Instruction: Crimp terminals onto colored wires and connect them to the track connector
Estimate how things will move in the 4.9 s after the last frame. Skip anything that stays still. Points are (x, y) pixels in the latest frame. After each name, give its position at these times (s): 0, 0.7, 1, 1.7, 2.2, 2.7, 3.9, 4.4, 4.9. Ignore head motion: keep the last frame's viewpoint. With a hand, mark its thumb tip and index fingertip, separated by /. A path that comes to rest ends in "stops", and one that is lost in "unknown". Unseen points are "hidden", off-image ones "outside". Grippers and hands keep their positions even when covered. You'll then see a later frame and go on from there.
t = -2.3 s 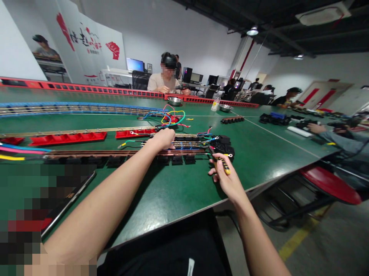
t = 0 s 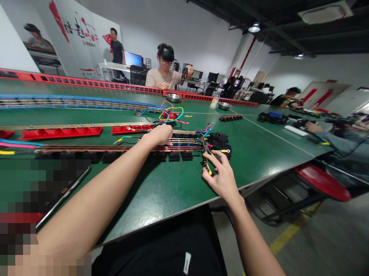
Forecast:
yellow-handled pliers: (206, 159) (211, 156) (213, 155) (216, 143) (218, 141) (214, 140) (203, 145) (205, 146) (213, 138)
black connector block with colored wires: (220, 137) (220, 137) (220, 137) hidden hidden hidden (217, 121) (220, 124) (220, 127)
right hand: (206, 169)/(204, 155) (216, 158)/(210, 151) (222, 153)/(217, 150) (216, 136)/(214, 136) (221, 130)/(219, 134) (207, 142)/(212, 132) (211, 152)/(198, 141) (202, 149)/(199, 139) unknown

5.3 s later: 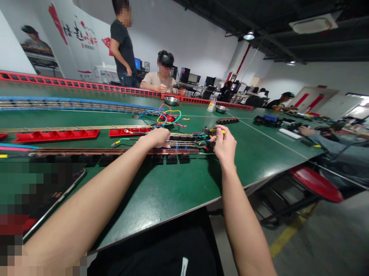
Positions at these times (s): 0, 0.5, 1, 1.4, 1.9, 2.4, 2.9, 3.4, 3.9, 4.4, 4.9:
yellow-handled pliers: (216, 134) (213, 139) (212, 139) (208, 140) (204, 142) (199, 146) (205, 142) (209, 147) (211, 147) (214, 140) (216, 133)
right hand: (218, 130)/(215, 128) (212, 135)/(210, 133) (211, 136)/(209, 133) (209, 136)/(205, 134) (203, 142)/(201, 139) (196, 148)/(195, 143) (200, 140)/(201, 134) (218, 132)/(209, 134) (223, 133)/(213, 134) (214, 133)/(212, 133) (216, 129)/(213, 129)

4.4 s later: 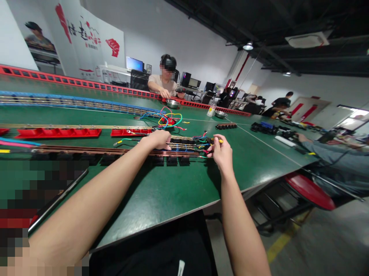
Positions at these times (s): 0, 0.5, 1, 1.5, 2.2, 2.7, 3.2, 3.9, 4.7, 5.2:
yellow-handled pliers: (214, 143) (216, 137) (214, 133) (217, 131) (209, 132) (214, 144) (209, 143) (204, 146) (214, 139) (213, 139)
right hand: (214, 137)/(212, 137) (216, 133)/(213, 133) (215, 124)/(212, 129) (220, 123)/(215, 128) (211, 126)/(205, 132) (213, 138)/(208, 137) (205, 144)/(202, 143) (197, 148)/(197, 141) (218, 129)/(212, 134) (218, 129)/(211, 135)

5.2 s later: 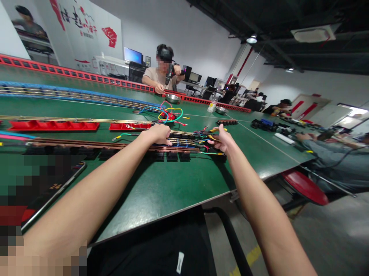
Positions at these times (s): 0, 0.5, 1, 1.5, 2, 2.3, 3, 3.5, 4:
yellow-handled pliers: (214, 135) (223, 133) (227, 160) (218, 162) (217, 166) (215, 166) (213, 166) (214, 164) (215, 170)
right hand: (220, 125)/(212, 130) (225, 124)/(221, 128) (235, 153)/(227, 154) (228, 158)/(218, 155) (222, 165)/(215, 159) (215, 170)/(212, 163) (213, 173)/(209, 164) (214, 170)/(211, 163) (216, 168)/(213, 163)

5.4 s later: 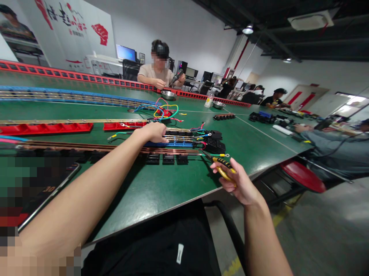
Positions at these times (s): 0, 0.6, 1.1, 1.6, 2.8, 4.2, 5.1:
yellow-handled pliers: (221, 165) (243, 167) (216, 157) (209, 158) (200, 157) (216, 154) (207, 153)
right hand: (227, 157)/(213, 166) (250, 166)/(237, 169) (228, 151)/(212, 156) (211, 155)/(209, 157) (195, 167)/(197, 152) (219, 154)/(213, 148) (206, 156)/(204, 146)

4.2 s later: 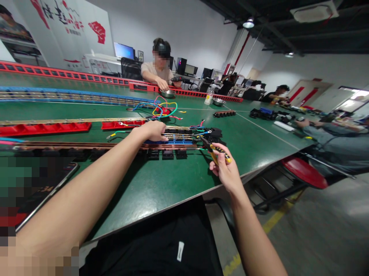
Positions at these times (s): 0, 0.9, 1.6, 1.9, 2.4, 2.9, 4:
yellow-handled pliers: (216, 152) (207, 150) (203, 152) (204, 152) (203, 153) (208, 150) (213, 152)
right hand: (219, 152)/(213, 146) (205, 154)/(204, 143) (200, 159)/(199, 148) (200, 161)/(197, 151) (200, 160)/(199, 150) (209, 156)/(207, 144) (219, 148)/(215, 146)

